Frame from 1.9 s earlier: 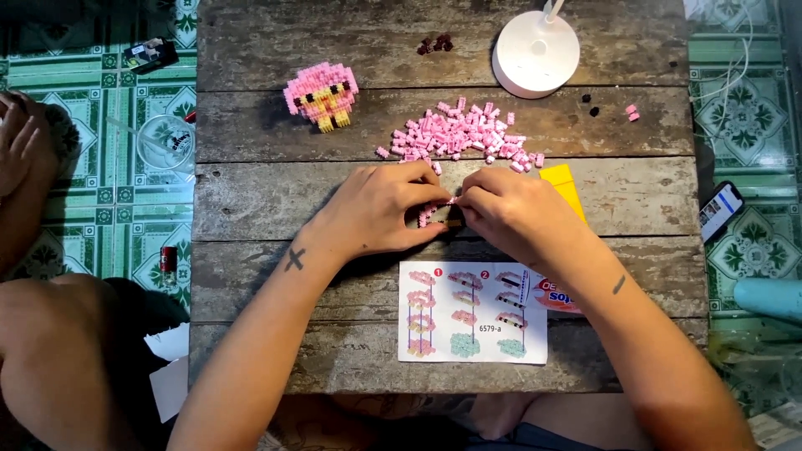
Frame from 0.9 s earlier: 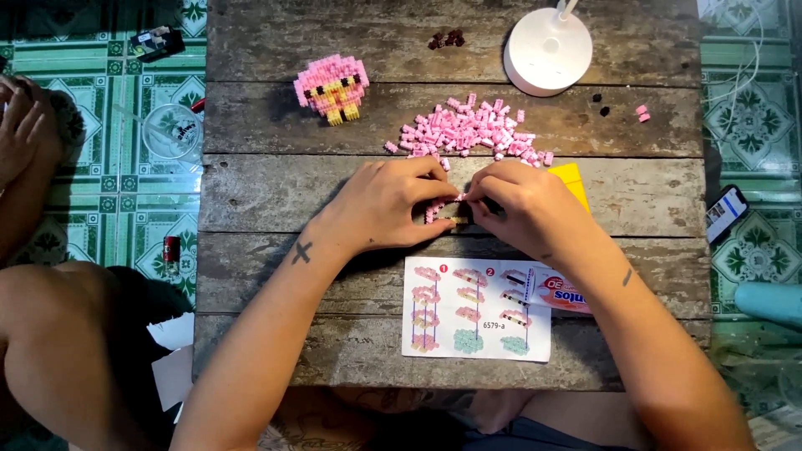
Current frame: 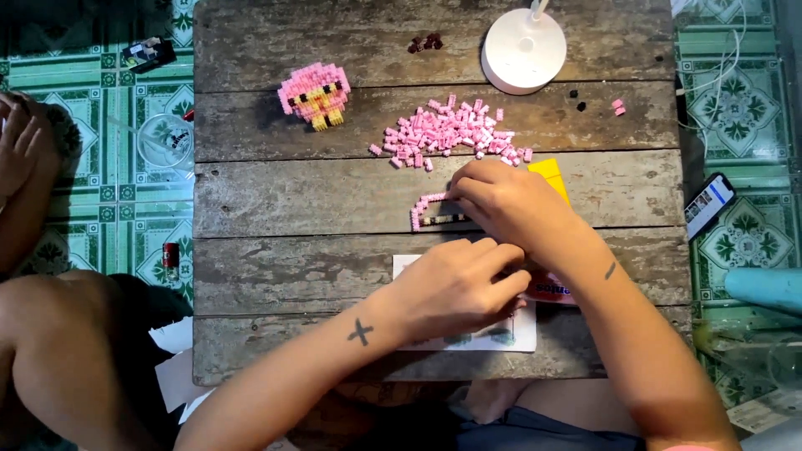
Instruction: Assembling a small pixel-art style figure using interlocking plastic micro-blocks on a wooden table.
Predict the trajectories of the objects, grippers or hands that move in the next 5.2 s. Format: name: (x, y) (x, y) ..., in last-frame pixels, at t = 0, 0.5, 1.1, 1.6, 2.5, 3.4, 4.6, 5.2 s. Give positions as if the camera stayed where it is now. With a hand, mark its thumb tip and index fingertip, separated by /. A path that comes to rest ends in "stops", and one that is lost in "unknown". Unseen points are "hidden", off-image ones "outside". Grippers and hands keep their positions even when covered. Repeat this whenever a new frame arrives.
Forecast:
pink Mentos tin: (546, 288) (548, 288) (454, 310) (451, 316) stops
partly built pink micro-block frame: (435, 209) (434, 209) (432, 209) (429, 206) (432, 205) (433, 186) (429, 186) (436, 187)
small pink micro-block: hidden hidden hidden hidden (499, 166) (456, 175) (457, 176) hidden
left hand: (522, 291)/(522, 274) (517, 296)/(510, 283) (423, 315)/(432, 289) (420, 215)/(426, 197) (436, 205)/(436, 189) (444, 183)/(453, 169) (450, 183)/(454, 171) (443, 180)/(455, 169)
right hand: (462, 202)/(454, 196) (462, 202)/(460, 198) (457, 203)/(449, 196) (489, 166)/(481, 160) (500, 171)/(502, 165) (458, 178)/(456, 166) (458, 179)/(459, 167) (524, 131)/(524, 128)

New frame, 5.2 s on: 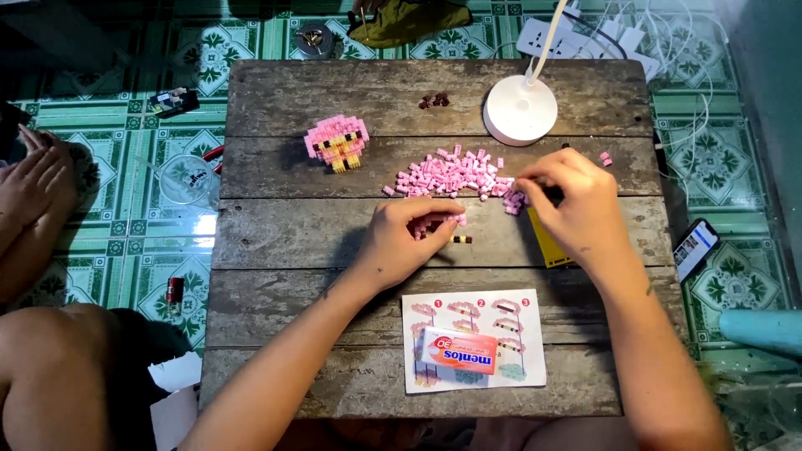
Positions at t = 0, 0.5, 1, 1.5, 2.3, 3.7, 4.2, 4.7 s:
partly built pink micro-block frame: (444, 227) (441, 231) (442, 223) (438, 218) (441, 221) (432, 250) stops
small pink micro-block: hidden (505, 203) (463, 215) (466, 211) (464, 216) hidden hidden hidden
left hand: (451, 220)/(461, 211) (455, 229)/(464, 218) (454, 219)/(466, 206) (453, 216)/(462, 198) (455, 218)/(464, 202) (404, 197)/(410, 194) (408, 213)/(402, 215) (422, 226)/(429, 223)
right hand: (522, 179)/(522, 176) (514, 202)/(514, 200) (475, 213)/(470, 205) (469, 214)/(471, 201) (466, 220)/(468, 207) (456, 239)/(454, 235) (447, 219)/(439, 208) (462, 230)/(455, 218)

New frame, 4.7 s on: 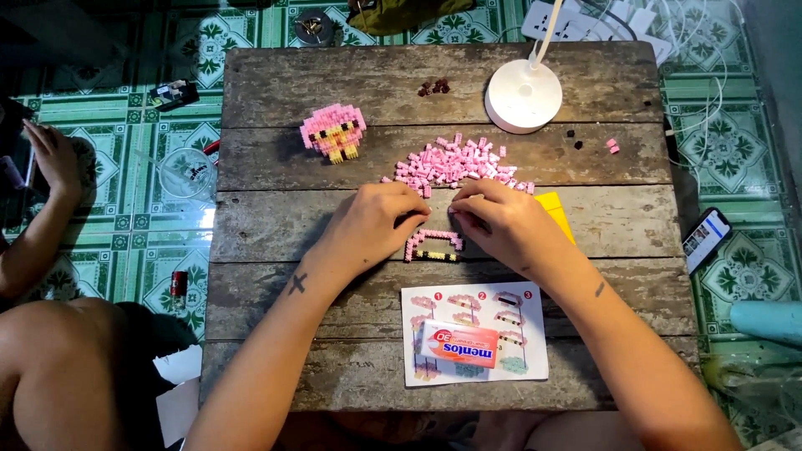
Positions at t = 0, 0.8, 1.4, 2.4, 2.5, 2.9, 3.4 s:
partly built pink micro-block frame: (434, 244) (434, 244) (434, 244) (438, 232) (433, 218) (427, 210) (430, 212)
left hand: (421, 218)/(428, 215) (427, 215)/(434, 211) (426, 215)/(435, 210) (449, 232)/(449, 220) (445, 219)/(447, 204) (441, 209)/(444, 193) (446, 212)/(448, 200)

